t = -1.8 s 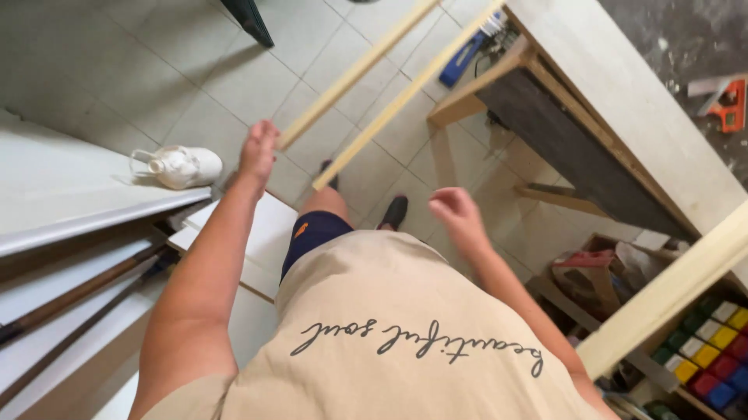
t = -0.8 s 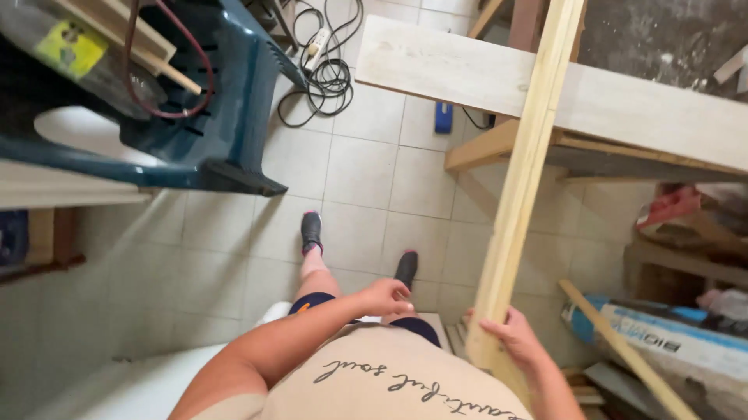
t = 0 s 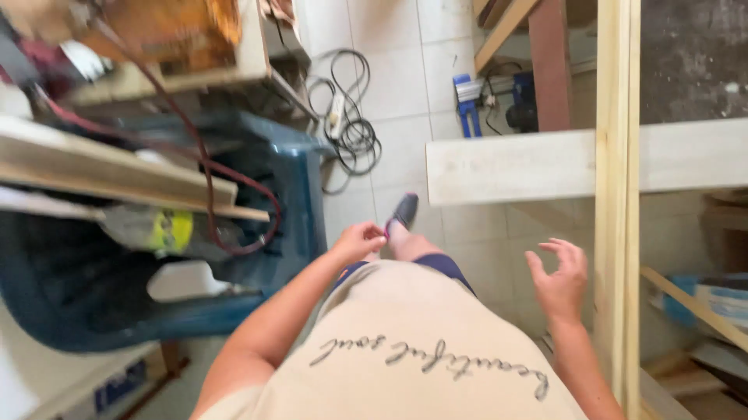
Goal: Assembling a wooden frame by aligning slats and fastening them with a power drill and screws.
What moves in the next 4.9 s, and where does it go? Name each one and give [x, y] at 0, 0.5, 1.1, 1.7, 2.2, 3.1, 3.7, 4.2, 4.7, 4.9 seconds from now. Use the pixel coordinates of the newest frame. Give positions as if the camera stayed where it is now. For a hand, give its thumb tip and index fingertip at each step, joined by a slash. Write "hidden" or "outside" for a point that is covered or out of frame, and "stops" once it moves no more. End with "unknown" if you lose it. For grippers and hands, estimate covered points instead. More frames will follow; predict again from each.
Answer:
small metal bolt: hidden hidden [451, 51] [451, 51] [451, 51] [432, 75] [425, 11] outside [516, 117] [544, 175]
left hand: [385, 241]/[383, 234] [374, 170]/[370, 162] [361, 65]/[354, 63] [374, 61]/[362, 55] [381, 60]/[366, 48] [383, 43]/[367, 27] [419, 41]/[428, 35] [475, 18]/[483, 17] [501, 115]/[511, 116] [526, 171]/[541, 170]
right hand: [530, 255]/[543, 247] [437, 164]/[458, 138] [450, 130]/[465, 128] [435, 54]/[441, 65] [438, 68]/[449, 75] [427, 90]/[431, 90] [425, 40]/[423, 38] [469, 40]/[472, 30] [495, 140]/[502, 140] [519, 191]/[516, 197]

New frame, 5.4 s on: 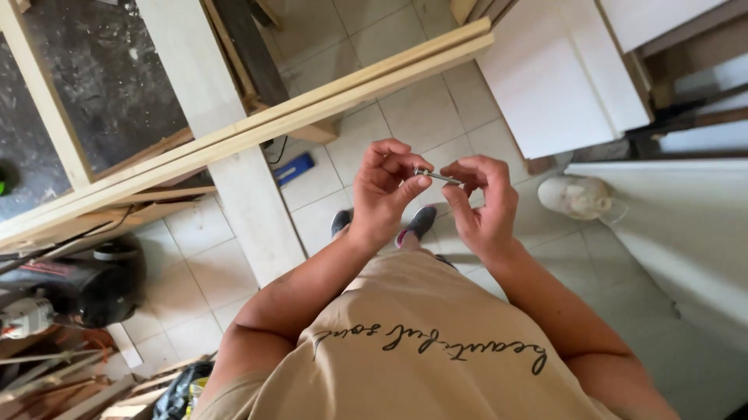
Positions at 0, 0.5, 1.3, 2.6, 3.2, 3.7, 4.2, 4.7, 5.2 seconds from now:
small metal bolt: [437, 176] [534, 23] outside outside outside outside outside outside outside
left hand: [430, 179]/[410, 149] [519, 48]/[468, 21] outside outside outside outside outside outside outside
right hand: [443, 183]/[457, 166] [561, 26]/[535, 50] outside outside outside outside outside outside outside

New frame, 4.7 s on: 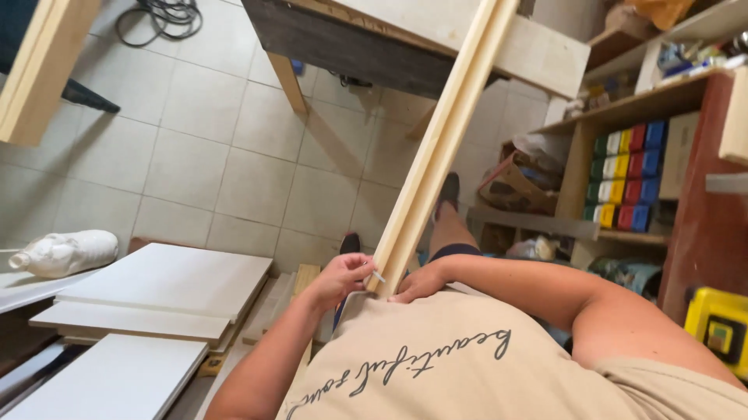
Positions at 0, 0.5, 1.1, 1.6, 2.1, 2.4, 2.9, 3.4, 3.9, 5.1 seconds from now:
long pine slat: [453, 134] [425, 122] outside stops
small metal bolt: [378, 276] [369, 270] [529, 112] [601, 45] [583, 34] outside outside outside outside outside
left hand: [375, 265]/[371, 269] [364, 267]/[363, 270] [526, 116]/[521, 116] [603, 32]/[608, 24] [587, 31]/[577, 38] outside outside outside outside outside
right hand: [387, 305]/[401, 301] [431, 173]/[413, 177] [538, 119]/[530, 109] [573, 46]/[580, 58] [583, 27]/[580, 29] outside outside outside outside outside

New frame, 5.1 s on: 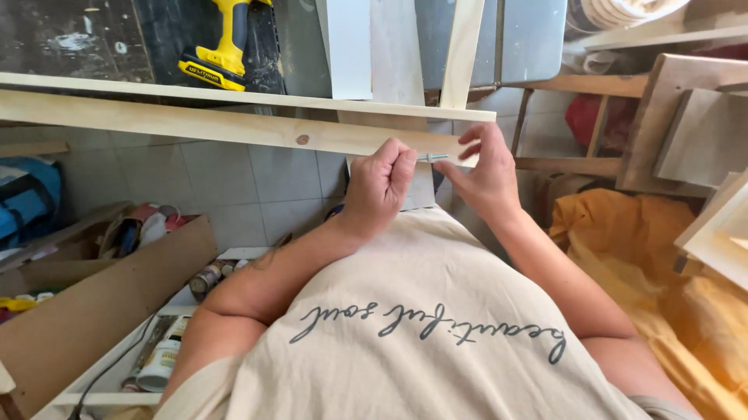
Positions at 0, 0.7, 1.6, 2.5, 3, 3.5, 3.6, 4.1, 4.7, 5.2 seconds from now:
long pine slat: [187, 124] [187, 124] [187, 124] [187, 124] [187, 124] [187, 124] [187, 124] [187, 124] [187, 124] [253, 133]
small metal bolt: [431, 157] [452, 169] [458, 192] [443, 207] [442, 208] [430, 213] [439, 211] [444, 203] [445, 199] hidden
left hand: [408, 150]/[405, 172] [444, 157]/[433, 179] [459, 183]/[442, 198] [438, 205]/[432, 223] [447, 211]/[434, 210] [441, 224]/[431, 216] [440, 211]/[432, 212] [442, 201]/[434, 210] [438, 201]/[438, 198] [363, 164]/[369, 135]
right hand: [439, 162]/[465, 140] [461, 163]/[459, 177] [462, 194]/[462, 193] [448, 212]/[448, 207] [448, 210]/[448, 207] [447, 213]/[446, 206] [445, 215]/[446, 208] [449, 209]/[451, 201] [463, 196]/[462, 189] [498, 150]/[481, 171]

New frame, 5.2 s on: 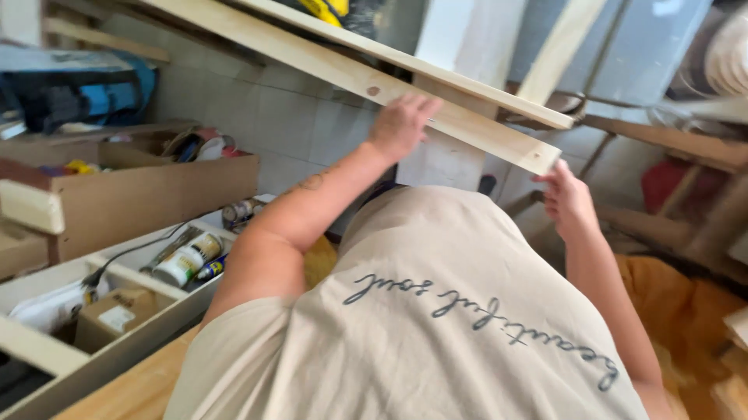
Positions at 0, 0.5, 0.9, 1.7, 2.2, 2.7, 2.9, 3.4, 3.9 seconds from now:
long pine slat: [333, 70] [325, 58] [333, 57] [344, 47] [356, 60] [376, 69] [395, 76] [421, 81] [439, 74]
small metal bolt: hidden hidden hidden hidden [519, 146] [533, 145] [531, 141] [543, 144] hidden
left hand: [420, 137]/[437, 108] [416, 105]/[422, 105] [422, 99]/[421, 96] [461, 136]/[466, 137] [518, 155]/[526, 153] [536, 145]/[533, 144] [532, 141]/[535, 142] [547, 144]/[546, 143] [536, 140]/[536, 139]
right hand: [560, 162]/[534, 180] [557, 144]/[546, 168] [569, 136]/[548, 163] [546, 140]/[556, 125] [546, 141]/[557, 126] [545, 147]/[570, 120] [542, 143]/[553, 121] [557, 148]/[560, 117] [566, 125]/[551, 112]

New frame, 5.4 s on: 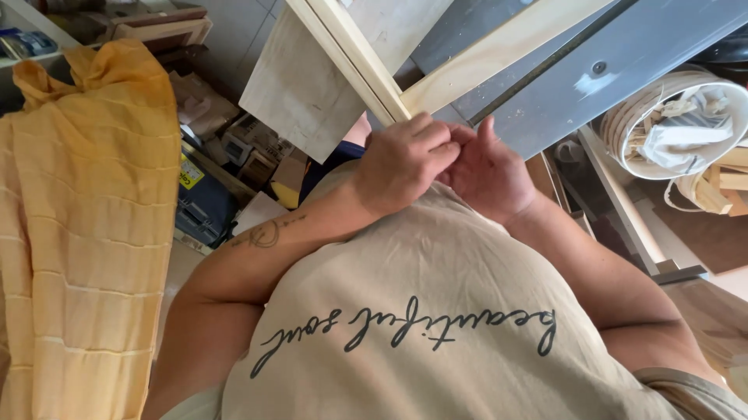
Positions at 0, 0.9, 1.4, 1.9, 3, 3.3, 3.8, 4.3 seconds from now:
long pine slat: [345, 64] [360, 98] stops
left hand: [456, 151]/[453, 152] [398, 131]/[388, 129] [402, 148]/[406, 149] [406, 146]/[408, 150] stops
right hand: [493, 119]/[429, 127] [442, 128]/[441, 121] [429, 125]/[429, 119] [428, 127]/[431, 120] [442, 115]/[437, 132] [466, 118]/[464, 103] [467, 117]/[466, 93] [468, 120]/[462, 97]

